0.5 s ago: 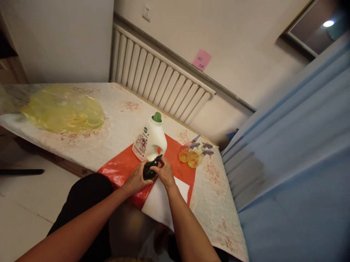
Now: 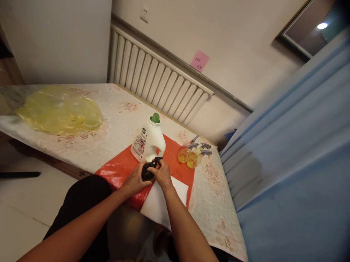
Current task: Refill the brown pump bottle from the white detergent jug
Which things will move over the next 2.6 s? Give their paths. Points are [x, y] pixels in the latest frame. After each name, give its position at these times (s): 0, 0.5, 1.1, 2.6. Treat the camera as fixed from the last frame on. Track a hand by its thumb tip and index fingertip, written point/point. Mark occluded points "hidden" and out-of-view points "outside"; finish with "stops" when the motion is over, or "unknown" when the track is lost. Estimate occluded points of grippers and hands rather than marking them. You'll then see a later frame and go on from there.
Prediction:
right hand: [149, 168]/[152, 160] [149, 166]/[153, 158] [150, 165]/[153, 159] [179, 193]/[177, 185]

